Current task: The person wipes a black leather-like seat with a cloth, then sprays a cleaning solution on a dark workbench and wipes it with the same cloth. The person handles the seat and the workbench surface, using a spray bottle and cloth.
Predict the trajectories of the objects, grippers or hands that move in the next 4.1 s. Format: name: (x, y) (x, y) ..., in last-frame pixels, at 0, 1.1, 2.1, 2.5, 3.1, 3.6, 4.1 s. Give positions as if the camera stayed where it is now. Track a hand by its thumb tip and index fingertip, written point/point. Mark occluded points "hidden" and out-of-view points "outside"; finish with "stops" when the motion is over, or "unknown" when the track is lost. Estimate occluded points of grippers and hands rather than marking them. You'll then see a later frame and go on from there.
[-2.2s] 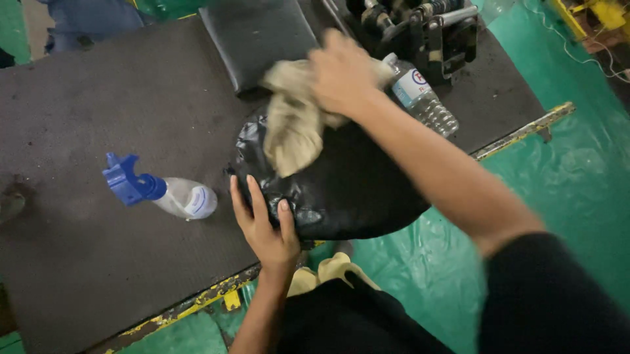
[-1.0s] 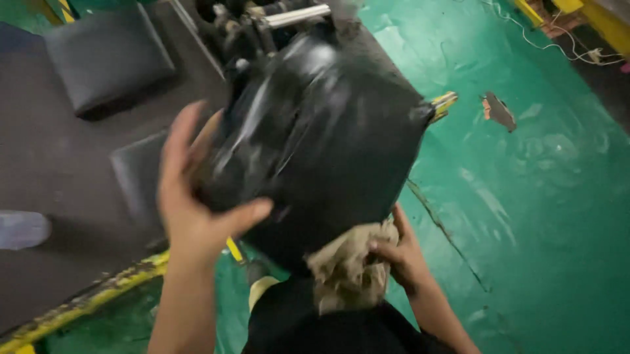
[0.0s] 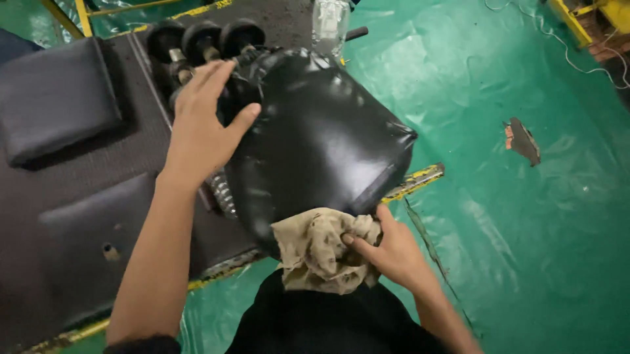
black leather-like seat: (315, 146) outside stops
beige cloth: (323, 249) (454, 254) (526, 269) (529, 253) (504, 244) (470, 268) (448, 270)
left hand: (254, 114)/(232, 68) (477, 232)/(473, 230) (492, 225)/(490, 220) (496, 218)/(510, 188) (453, 184)/(447, 185) (416, 272)/(408, 234) (377, 273)/(366, 275)
right hand: (349, 239)/(374, 217) (455, 264)/(477, 245) (599, 325)/(597, 327) (606, 315)/(609, 335) (561, 309)/(576, 302) (559, 289)/(557, 283) (526, 251)/(539, 247)

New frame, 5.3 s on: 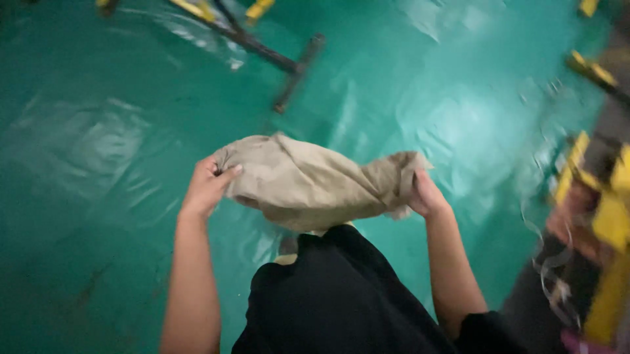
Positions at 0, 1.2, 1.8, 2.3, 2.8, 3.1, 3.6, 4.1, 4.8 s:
beige cloth: (315, 185) outside outside outside outside outside outside outside outside
left hand: (242, 169)/(245, 155) outside outside outside outside outside outside outside outside
right hand: (412, 165)/(395, 163) outside outside outside outside outside outside outside outside

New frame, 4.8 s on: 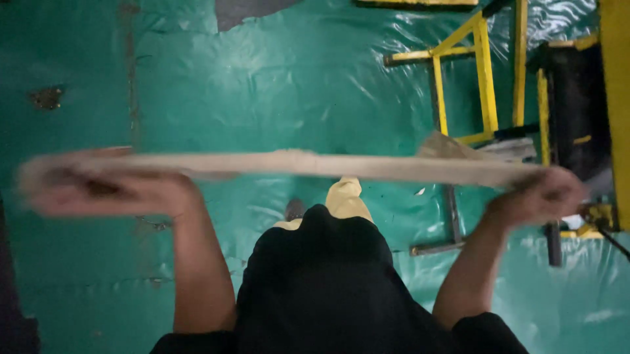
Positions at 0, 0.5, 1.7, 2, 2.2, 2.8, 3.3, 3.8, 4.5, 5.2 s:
beige cloth: (295, 164) (390, 209) (501, 286) (513, 287) (527, 284) (558, 222) outside outside (628, 76) (591, 94)
left hand: (104, 166)/(53, 169) (422, 173)/(404, 141) (494, 271)/(528, 260) (497, 239)/(523, 205) (496, 234)/(523, 199) (558, 132)/(565, 128) outside outside outside (562, 119)/outside
right hand: (562, 175)/(558, 179) (435, 166)/(421, 153) (474, 322)/(483, 279) (532, 352)/(535, 340) outside/(561, 349) (570, 323)/(585, 313) outside outside outside (603, 173)/outside

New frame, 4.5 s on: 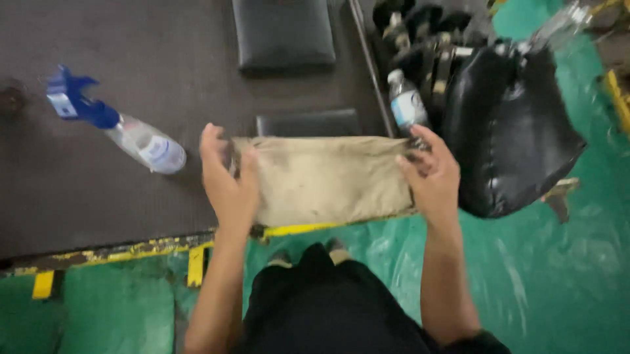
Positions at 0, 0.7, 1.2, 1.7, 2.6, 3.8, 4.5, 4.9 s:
beige cloth: (330, 180) (325, 178) (282, 169) (297, 171) (314, 148) (299, 189) (308, 190) (293, 91)
spray bottle with blue trigger: (126, 132) (126, 132) (126, 132) (126, 132) (126, 132) (130, 159) (184, 64) (184, 152)
left hand: (249, 156)/(222, 138) (358, 225)/(346, 170) (247, 176)/(220, 152) (238, 172)/(229, 151) (244, 178)/(218, 152) (154, 140)/(164, 105) outside/(189, 10) (195, 77)/(199, 90)
right hand: (399, 168)/(410, 143) (402, 186)/(418, 169) (303, 177)/(310, 144) (301, 190)/(292, 153) (312, 164)/(308, 130) (328, 175)/(310, 154) (330, 170)/(310, 166) (319, 62)/(285, 45)

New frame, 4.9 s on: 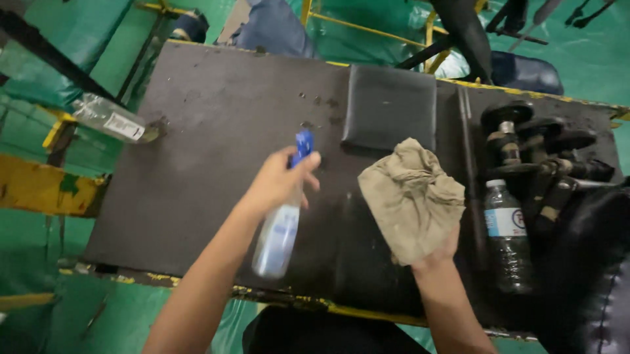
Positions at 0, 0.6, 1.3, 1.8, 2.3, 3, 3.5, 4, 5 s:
beige cloth: (411, 200) (372, 241) (289, 225) (366, 214) (400, 205) (351, 188) (373, 208) (304, 121) (287, 208)
spray bottle with blue trigger: (285, 214) (184, 277) (75, 236) (161, 216) (226, 159) (188, 117) (261, 99) (203, 146) (168, 243)
left hand: (316, 156)/(312, 162) (225, 220)/(230, 226) (105, 171)/(117, 187) (214, 169)/(210, 187) (266, 111)/(256, 133) (206, 59)/(202, 87) (302, 47)/(287, 68) (245, 102)/(243, 114) (200, 261)/(198, 211)
right hand: (448, 182)/(415, 153) (404, 240)/(389, 210) (311, 219)/(300, 191) (391, 207)/(373, 184) (430, 219)/(415, 197) (379, 181)/(365, 169) (403, 204)/(383, 182) (294, 135)/(302, 109) (267, 226)/(285, 186)

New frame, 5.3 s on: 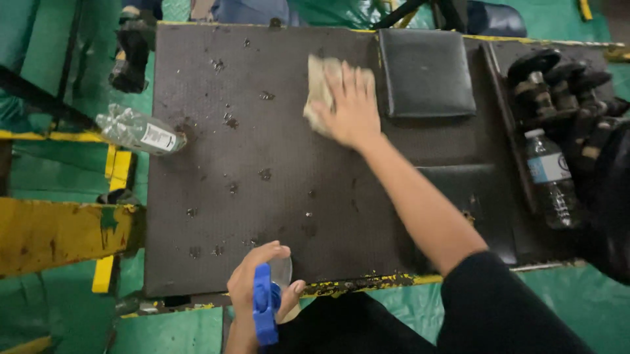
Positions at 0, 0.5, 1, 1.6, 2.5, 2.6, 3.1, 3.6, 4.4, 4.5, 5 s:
beige cloth: (333, 93) (332, 103) (310, 227) (306, 48) (243, 87) (238, 51) (213, 173) (182, 188) (427, 260) (436, 269) (346, 192)
spray bottle with blue trigger: (271, 292) (267, 273) (262, 284) (262, 302) (221, 305) (225, 312) (198, 299) (209, 340) (302, 293) (306, 289) (295, 265)
left hand: (301, 278)/(279, 251) (293, 261)/(259, 242) (295, 272)/(259, 251) (295, 304)/(258, 265) (253, 315)/(226, 274) (258, 326)/(233, 279) (219, 322)/(213, 267) outside/(205, 299) (322, 269)/(326, 254) (332, 257)/(332, 250) (309, 231)/(311, 217)
right hand: (314, 106)/(328, 68) (315, 116)/(329, 79) (299, 259)/(292, 216) (284, 42)/(297, 22) (238, 101)/(236, 69) (227, 65)/(228, 34) (204, 202)/(197, 163) (163, 220)/(152, 171) (446, 283)/(445, 266) (454, 289)/(451, 273) (330, 206)/(337, 174)

